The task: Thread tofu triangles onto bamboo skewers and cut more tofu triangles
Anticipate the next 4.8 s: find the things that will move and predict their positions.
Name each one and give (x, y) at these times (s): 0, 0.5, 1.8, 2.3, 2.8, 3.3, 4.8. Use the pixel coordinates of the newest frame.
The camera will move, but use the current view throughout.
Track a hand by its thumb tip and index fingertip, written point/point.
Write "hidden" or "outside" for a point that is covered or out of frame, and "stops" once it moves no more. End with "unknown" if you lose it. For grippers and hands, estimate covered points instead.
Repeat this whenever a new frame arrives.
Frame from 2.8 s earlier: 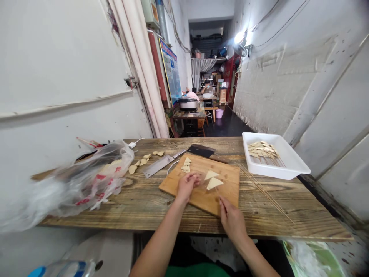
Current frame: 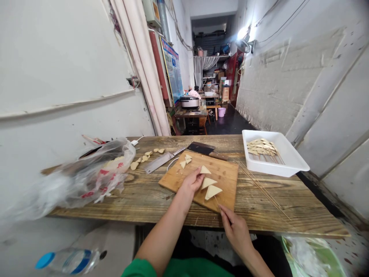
left hand: (200, 168)/(199, 166) (204, 171)/(202, 168) (205, 171)/(206, 170) (216, 184)/(216, 183) (217, 185)/(217, 184) (215, 183)/(215, 183) (204, 169)/(208, 171)

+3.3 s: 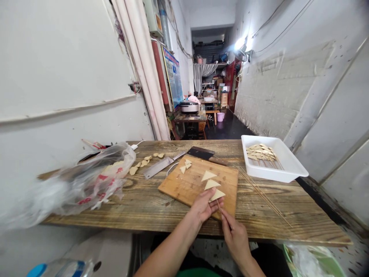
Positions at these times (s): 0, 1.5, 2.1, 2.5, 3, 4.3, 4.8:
left hand: (215, 188)/(215, 189) (204, 174)/(208, 176) (205, 176)/(207, 177) (208, 178)/(208, 178) (207, 180)/(207, 179) (206, 179)/(207, 179) (201, 176)/(206, 176)

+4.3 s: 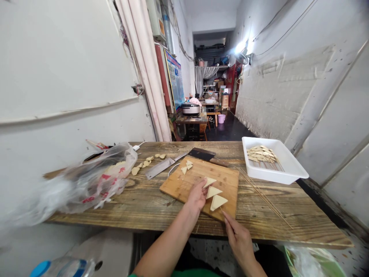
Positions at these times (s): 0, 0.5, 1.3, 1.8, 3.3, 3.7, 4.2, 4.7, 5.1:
bamboo skewer with tofu triangles: (217, 199) (220, 196) (246, 171) (266, 152) hidden hidden hidden hidden hidden
tofu triangle: (210, 182) (214, 180) (237, 157) hidden hidden hidden hidden hidden hidden
bamboo skewer: hidden hidden hidden hidden (251, 199) (235, 209) (227, 198) (215, 203) (213, 202)
tofu triangle: hidden hidden hidden hidden hidden (193, 165) (199, 180) stops
left hand: (207, 180)/(208, 180) (202, 177)/(207, 177) (196, 181)/(196, 179) (197, 184)/(197, 180) unknown
right hand: (227, 222)/(221, 212) (230, 219)/(223, 209) (259, 189)/(254, 184) (274, 154)/(278, 152) (256, 214)/(252, 210) (245, 222)/(239, 216) (241, 222)/(236, 221) (230, 231)/(223, 220) (225, 226)/(219, 216)

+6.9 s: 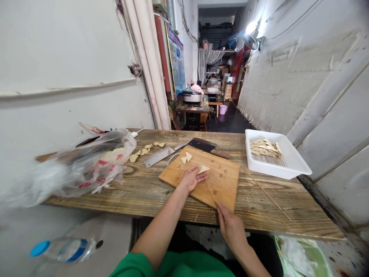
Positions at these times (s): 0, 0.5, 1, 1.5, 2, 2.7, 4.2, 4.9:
bamboo skewer: (211, 191) (208, 190) (207, 189) (206, 185) (208, 178) (209, 177) (209, 193) (209, 193)
tofu triangle: (204, 169) (203, 169) (203, 169) (203, 170) (205, 169) (207, 169) (206, 186) (207, 186)
tofu triangle: (184, 160) (184, 160) (184, 160) (184, 160) (188, 161) (194, 162) (201, 165) (201, 166)
left hand: (201, 167)/(201, 167) (201, 167)/(201, 167) (201, 166)/(201, 167) (201, 167)/(202, 167) (194, 157)/(193, 158) (193, 160)/(195, 159) (198, 165)/(198, 164) (199, 165)/(198, 164)
right hand: (221, 211)/(216, 203) (216, 210)/(212, 200) (214, 207)/(210, 198) (210, 200)/(208, 192) (212, 191)/(208, 184) (215, 193)/(210, 185) (217, 210)/(211, 203) (218, 212)/(212, 203)

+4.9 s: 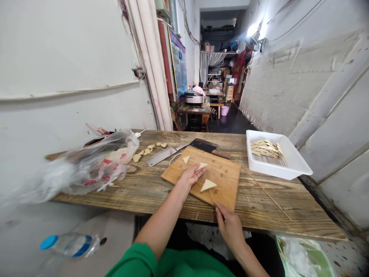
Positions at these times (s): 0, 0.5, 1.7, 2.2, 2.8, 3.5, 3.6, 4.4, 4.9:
bamboo skewer: (210, 192) (211, 193) (210, 192) (208, 189) (207, 186) (208, 182) (209, 181) (213, 183) (208, 185)
tofu triangle: (208, 185) (208, 186) (208, 185) (206, 182) (205, 179) (206, 174) (207, 173) (214, 175) (205, 178)
tofu triangle: (202, 165) (203, 166) (204, 167) (204, 167) (204, 167) (206, 165) (206, 164) (210, 162) (203, 166)
left hand: (200, 165)/(199, 164) (200, 165)/(199, 164) (202, 166)/(200, 165) (202, 166)/(200, 165) (202, 166)/(200, 165) (203, 165)/(203, 164) (203, 163)/(204, 163) (213, 170)/(215, 172) (202, 158)/(203, 160)
right hand: (218, 210)/(213, 202) (219, 211)/(214, 203) (218, 209)/(212, 202) (215, 206)/(210, 199) (213, 203)/(209, 196) (212, 199)/(209, 191) (212, 198)/(210, 190) (216, 196)/(212, 188) (213, 198)/(208, 191)

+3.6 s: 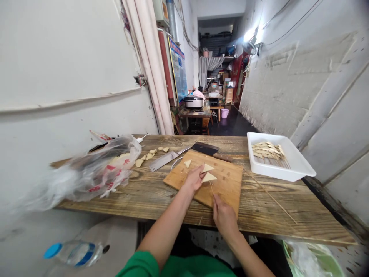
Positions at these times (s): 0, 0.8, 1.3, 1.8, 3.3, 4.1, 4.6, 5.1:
bamboo skewer: (211, 185) (215, 187) (210, 189) (212, 187) (210, 192) (209, 196) stops
tofu triangle: (209, 177) (216, 179) (208, 181) (210, 181) (208, 186) (207, 190) stops
tofu triangle: (208, 168) (211, 166) (204, 170) (208, 172) (205, 177) (204, 181) stops
tofu triangle: (188, 163) (188, 163) (188, 163) (188, 163) (197, 165) (196, 169) (197, 170) (198, 171)
left hand: (205, 167)/(206, 167) (215, 174)/(217, 175) (203, 162)/(205, 164) (208, 166)/(210, 169) (196, 166)/(197, 166) (196, 168)/(196, 167) stops
right hand: (215, 202)/(213, 194) (219, 200)/(215, 192) (217, 202)/(211, 195) (217, 201)/(212, 194) (218, 208)/(212, 199) (217, 211)/(211, 204) stops

